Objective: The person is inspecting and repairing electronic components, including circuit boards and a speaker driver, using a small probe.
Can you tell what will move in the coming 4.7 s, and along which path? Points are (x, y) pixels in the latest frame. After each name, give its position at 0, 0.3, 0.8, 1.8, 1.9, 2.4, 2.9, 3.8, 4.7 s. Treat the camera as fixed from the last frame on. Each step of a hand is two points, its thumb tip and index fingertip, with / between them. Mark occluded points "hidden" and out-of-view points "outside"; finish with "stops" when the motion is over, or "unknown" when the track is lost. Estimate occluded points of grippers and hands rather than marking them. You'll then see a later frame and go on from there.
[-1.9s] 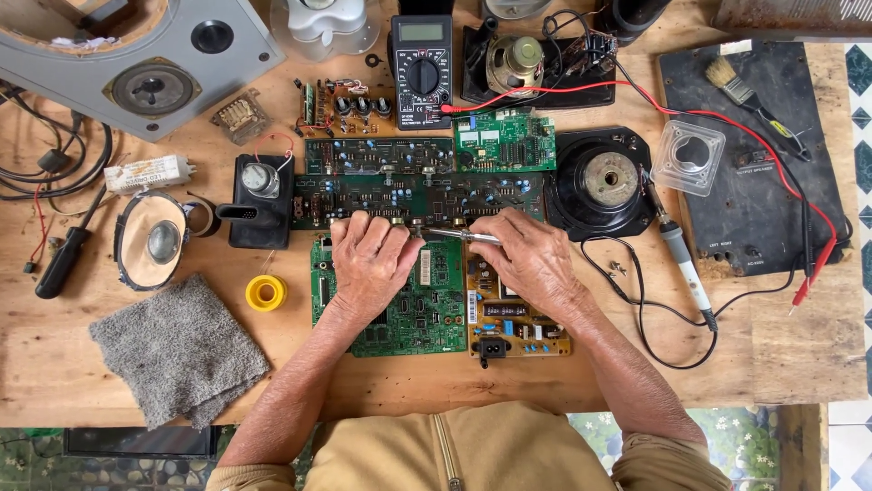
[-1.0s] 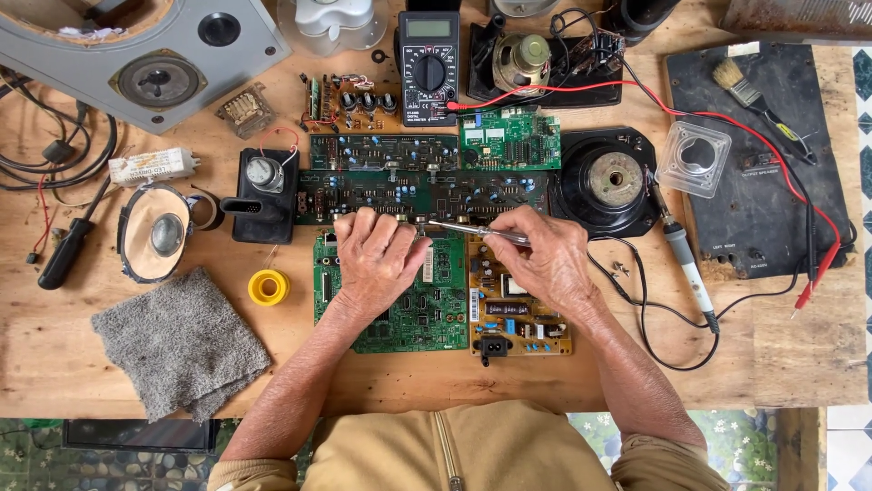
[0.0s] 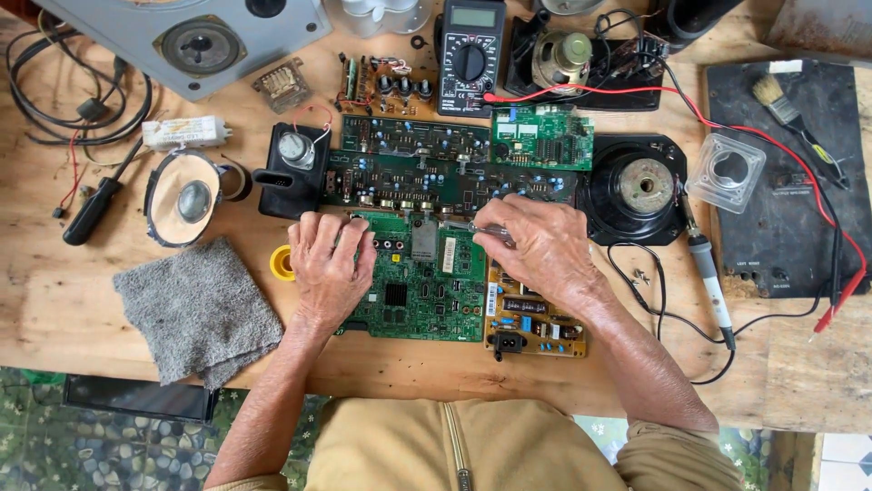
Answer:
slim silver probe screwdriver: (480, 229) (474, 225) (451, 220) (466, 230) (466, 229) (458, 226) (426, 207) (452, 183) (481, 239)
right hand: (481, 229)/(480, 228) (478, 223)/(482, 227) (454, 220)/(454, 222) (470, 234)/(472, 232) (468, 230)/(473, 228) (458, 222)/(457, 228) (429, 190)/(433, 189) (455, 156)/(460, 165) (488, 247)/(489, 234)

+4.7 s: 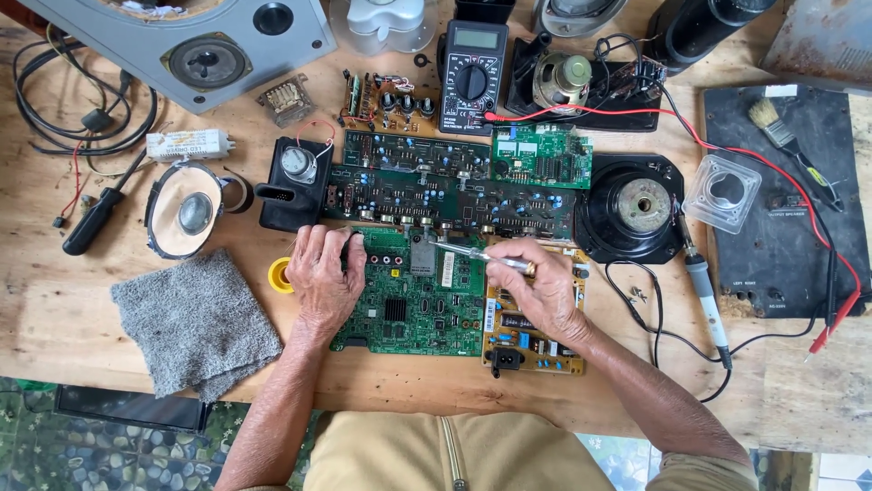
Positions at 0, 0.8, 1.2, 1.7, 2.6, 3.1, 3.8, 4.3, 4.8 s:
slim silver probe screwdriver: (481, 255) (462, 304) (459, 315) (459, 302) (458, 226) (446, 231) (445, 224) (447, 235) (451, 238)
right hand: (488, 263)/(488, 250) (467, 313)/(459, 305) (465, 329)/(453, 320) (469, 312)/(461, 306) (469, 220)/(469, 218) (456, 232)/(467, 232) (460, 206)/(465, 219) (460, 235)/(462, 235) (461, 244)/(467, 236)

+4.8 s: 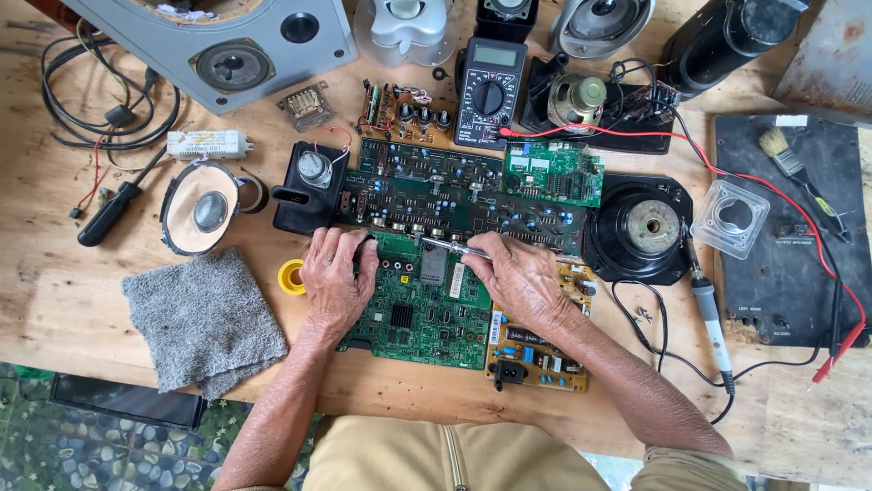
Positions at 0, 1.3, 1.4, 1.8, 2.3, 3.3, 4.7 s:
slim silver probe screwdriver: (461, 248) (459, 241) (452, 241) (440, 242) (449, 245) (458, 249) (462, 237)
right hand: (470, 255)/(477, 247) (475, 246)/(475, 245) (459, 243)/(464, 244) (452, 247)/(477, 253) (461, 257)/(462, 238) (475, 260)/(467, 240) (478, 246)/(481, 247)

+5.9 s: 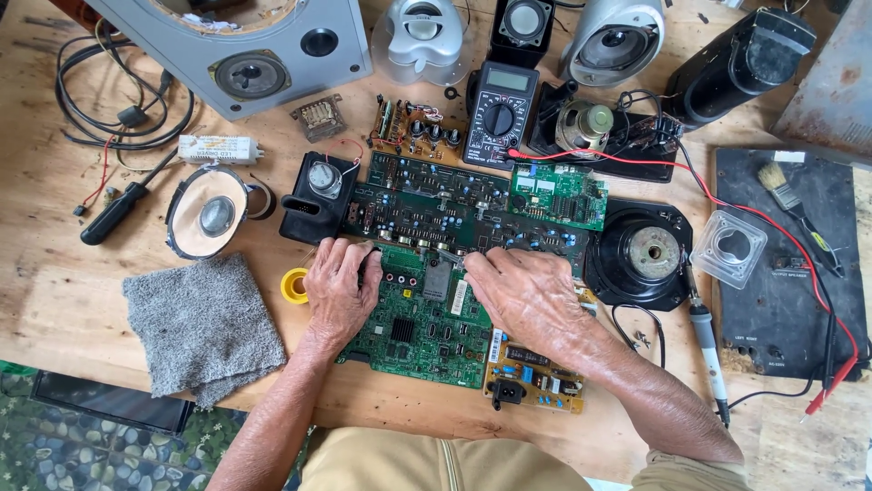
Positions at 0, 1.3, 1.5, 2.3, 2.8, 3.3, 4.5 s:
right hand: (473, 278)/(479, 280) (477, 280)/(476, 268) (483, 280)/(476, 264) (462, 277)/(462, 264) (471, 273)/(465, 257) (456, 288)/(456, 270) (461, 280)/(460, 268)

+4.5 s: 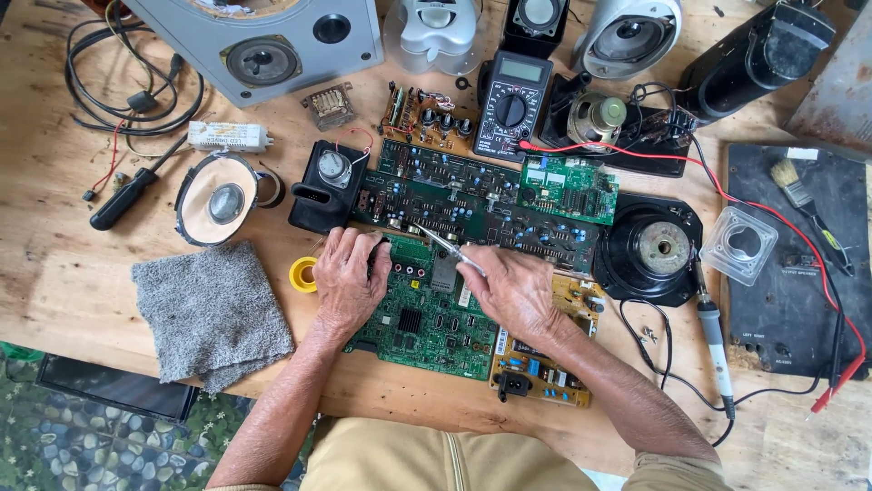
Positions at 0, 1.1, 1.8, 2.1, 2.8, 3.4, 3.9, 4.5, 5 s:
right hand: (469, 272)/(468, 260) (470, 257)/(468, 241) (461, 266)/(461, 256) (465, 269)/(466, 254) (461, 268)/(462, 256) (472, 269)/(471, 257) (470, 272)/(472, 259) (465, 269)/(466, 269) (459, 274)/(464, 258)

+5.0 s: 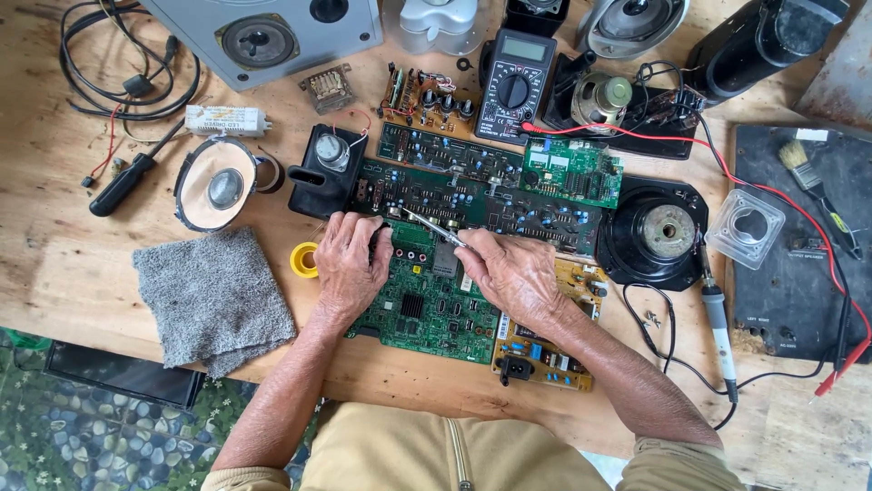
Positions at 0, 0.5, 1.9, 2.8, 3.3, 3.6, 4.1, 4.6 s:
slim silver probe screwdriver: (443, 233) (433, 249) (428, 240) (433, 237) (439, 236) (444, 234) (454, 241) (472, 236)
left hand: (384, 228)/(381, 226) (384, 228)/(381, 226) (385, 227)/(381, 224) (385, 227)/(380, 224) (379, 229)/(380, 227) (373, 228)/(377, 224) (359, 229)/(366, 222) (363, 231)/(368, 225)
right hand: (460, 258)/(465, 242) (450, 268)/(459, 262) (448, 271)/(444, 250) (448, 253)/(459, 251) (454, 256)/(471, 263) (454, 252)/(474, 259) (467, 261)/(472, 252) (481, 261)/(489, 245)

